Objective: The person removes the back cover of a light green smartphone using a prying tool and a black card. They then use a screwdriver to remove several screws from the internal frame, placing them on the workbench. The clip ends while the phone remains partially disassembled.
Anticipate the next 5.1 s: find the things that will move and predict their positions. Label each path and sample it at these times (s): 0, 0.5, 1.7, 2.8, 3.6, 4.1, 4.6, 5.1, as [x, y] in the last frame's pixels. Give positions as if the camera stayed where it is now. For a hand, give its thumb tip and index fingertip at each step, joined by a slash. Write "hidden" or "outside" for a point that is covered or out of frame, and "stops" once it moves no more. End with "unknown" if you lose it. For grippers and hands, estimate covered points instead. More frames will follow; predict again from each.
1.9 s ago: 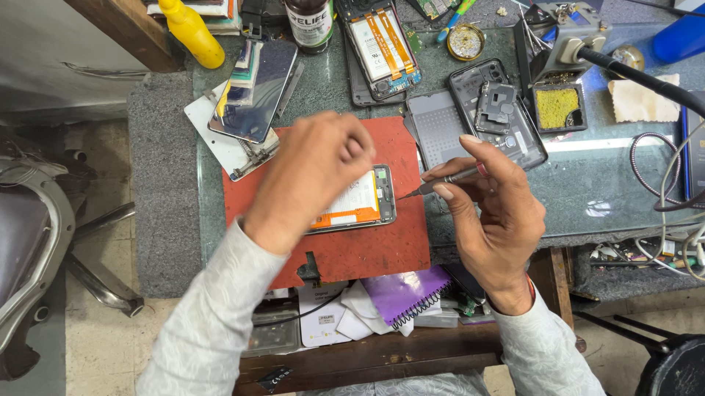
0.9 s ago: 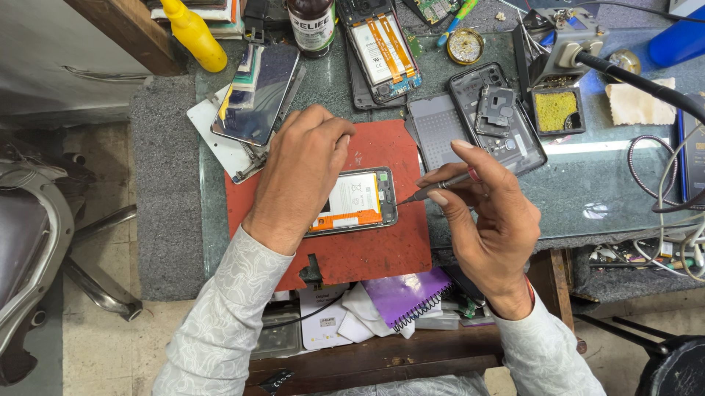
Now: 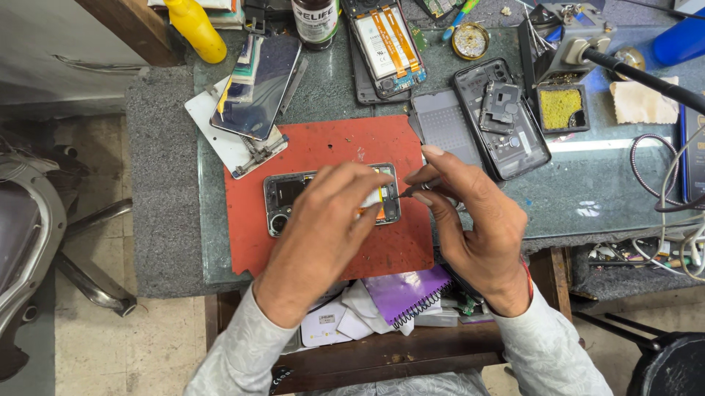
grey precision screwdriver with red cap: [424, 187] hidden [401, 194] [432, 202] [414, 219] [408, 217] [400, 216] [406, 214]
left hand: [376, 209]/[387, 177] [382, 219]/[394, 188] [390, 207]/[398, 181] [394, 207]/[382, 195] [336, 146]/[334, 141] [339, 134]/[334, 129] [375, 229]/[403, 199] [394, 228]/[403, 199]
right hand: [428, 188]/[433, 147] [397, 196]/[398, 164] [425, 203]/[400, 164] [427, 208]/[449, 162] [397, 227]/[417, 195] [409, 224]/[400, 200] [421, 230]/[400, 197] [432, 226]/[406, 189]

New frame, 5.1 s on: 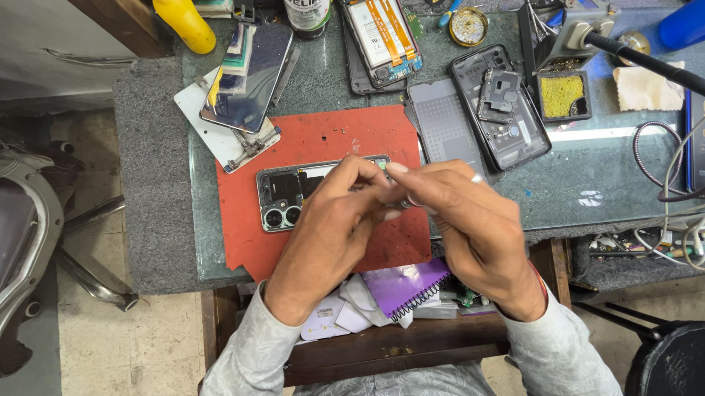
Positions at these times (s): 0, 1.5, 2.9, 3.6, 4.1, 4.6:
grey precision screwdriver with red cap: [403, 202] [452, 192] [453, 180] [427, 167] [422, 142] [410, 143]
left hand: [392, 217]/[401, 188] [380, 214]/[381, 201] [327, 129]/[317, 122] [334, 161]/[338, 133] [382, 206]/[371, 156] [383, 207]/[369, 158]
right hand: [429, 214]/[403, 177] [437, 201]/[480, 154] [435, 191]/[484, 131] [426, 173]/[448, 119] [417, 150]/[439, 98] [391, 152]/[414, 114]

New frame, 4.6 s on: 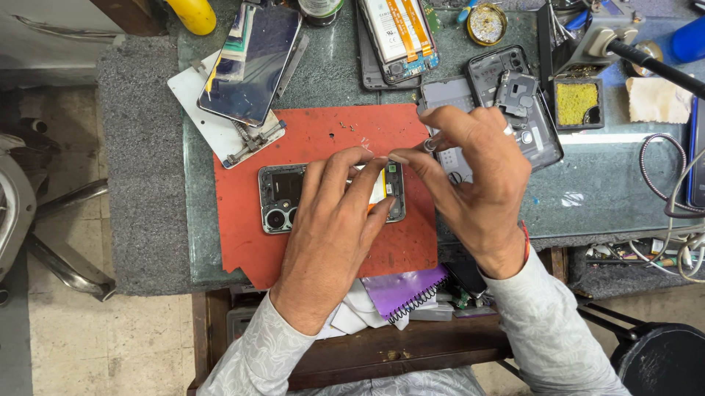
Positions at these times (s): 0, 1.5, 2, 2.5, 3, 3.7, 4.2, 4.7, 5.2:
grey precision screwdriver with red cap: [425, 147] [410, 150] [415, 150] [452, 135] [485, 152] [477, 154] [478, 151] [439, 144] [420, 147]
left hand: [392, 210]/[381, 160] [388, 208]/[376, 160] [386, 211]/[377, 162] [387, 207]/[380, 161] [365, 171]/[380, 160] [362, 162]/[373, 156] [378, 166]/[365, 156] [339, 142]/[325, 136] [297, 126]/[287, 123]
right hand: [404, 155]/[434, 120] [429, 151]/[405, 116] [425, 149]/[417, 105] [446, 138]/[474, 77] [483, 149]/[529, 109] [476, 153]/[524, 112] [474, 151]/[525, 108] [434, 148]/[468, 98] [418, 152]/[439, 102]

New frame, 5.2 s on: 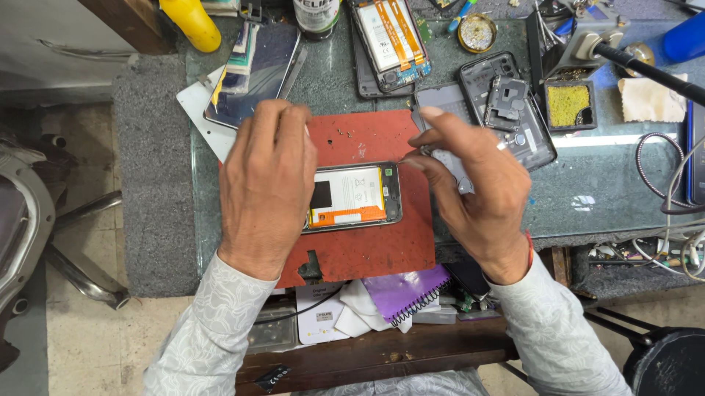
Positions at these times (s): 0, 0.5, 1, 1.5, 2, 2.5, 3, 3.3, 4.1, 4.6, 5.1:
grey precision screwdriver with red cap: [419, 152] [411, 152] [403, 153] [398, 158] [472, 155] [460, 158] [448, 161] [440, 162] [411, 173] [391, 173] [392, 174]
left hand: [306, 136]/[297, 133] [306, 156]/[309, 128] [375, 172]/[382, 161] [381, 175]/[383, 155] [380, 165]/[382, 155] [327, 126]/[322, 122] [327, 127]/[323, 124] [325, 125]/[328, 112] [351, 209]/[369, 175] [363, 203]/[375, 172] [386, 190]/[386, 160]
right hand: [417, 156]/[434, 110] [413, 151]/[392, 120] [431, 164]/[397, 119] [402, 169]/[396, 122] [466, 157]/[513, 119] [456, 161]/[501, 121] [441, 166]/[481, 124] [431, 168]/[466, 125] [404, 177]/[417, 130] [414, 176]/[380, 133] [408, 172]/[384, 137]

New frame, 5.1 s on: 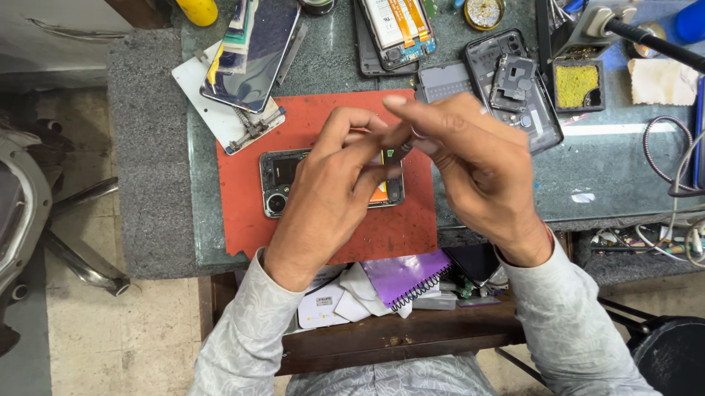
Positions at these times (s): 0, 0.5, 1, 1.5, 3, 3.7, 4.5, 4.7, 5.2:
grey precision screwdriver with red cap: [403, 148] [396, 150] [391, 155] [416, 148] [410, 196] [397, 213] [387, 202] [388, 199] [389, 194]
left hand: [395, 166]/[396, 137] [379, 168]/[390, 139] [381, 166]/[384, 128] [376, 179]/[374, 154] [348, 223]/[378, 187] [375, 216]/[385, 186] [367, 209]/[387, 180] [363, 208]/[387, 179] [356, 209]/[375, 177]
right hand: [417, 148]/[398, 112] [402, 166]/[382, 125] [400, 168]/[377, 123] [412, 156]/[429, 96] [408, 202]/[418, 156] [396, 224]/[381, 185] [400, 205]/[374, 169] [395, 199]/[374, 166] [422, 202]/[389, 162]

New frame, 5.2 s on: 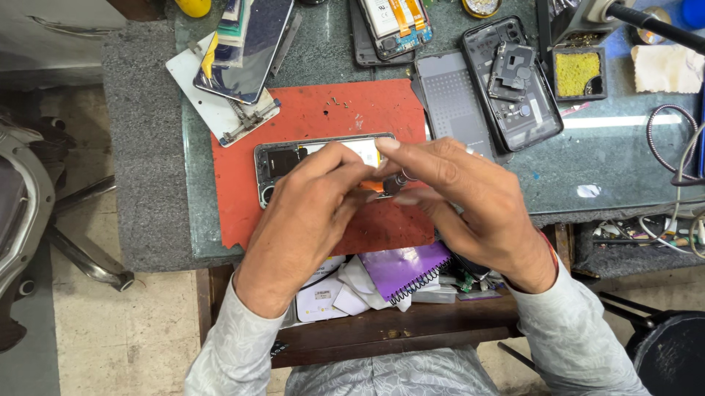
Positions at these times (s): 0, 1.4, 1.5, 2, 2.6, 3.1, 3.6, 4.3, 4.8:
grey precision screwdriver with red cap: [398, 180] [458, 163] [458, 163] [460, 161] [435, 152] [381, 163] [362, 153] [329, 160] hidden
opened smartphone with white battery and two camera lenses: [326, 171] [326, 171] [326, 171] [326, 171] [322, 171] [360, 167] [356, 167] [351, 170] [340, 168]
left hand: [367, 196]/[384, 166] [336, 108]/[325, 104] [332, 104]/[322, 100] [327, 96]/[329, 87] [289, 223]/[256, 141] [340, 221]/[302, 142] [339, 218]/[301, 144] [329, 179]/[334, 147] [337, 179]/[322, 143]
right hand: [428, 188]/[398, 151] [462, 166]/[488, 120] [461, 166]/[488, 121] [463, 160]/[497, 112] [426, 166]/[476, 96] [383, 176]/[395, 110] [364, 162]/[371, 102] [363, 169]/[314, 127] [337, 185]/[299, 143]

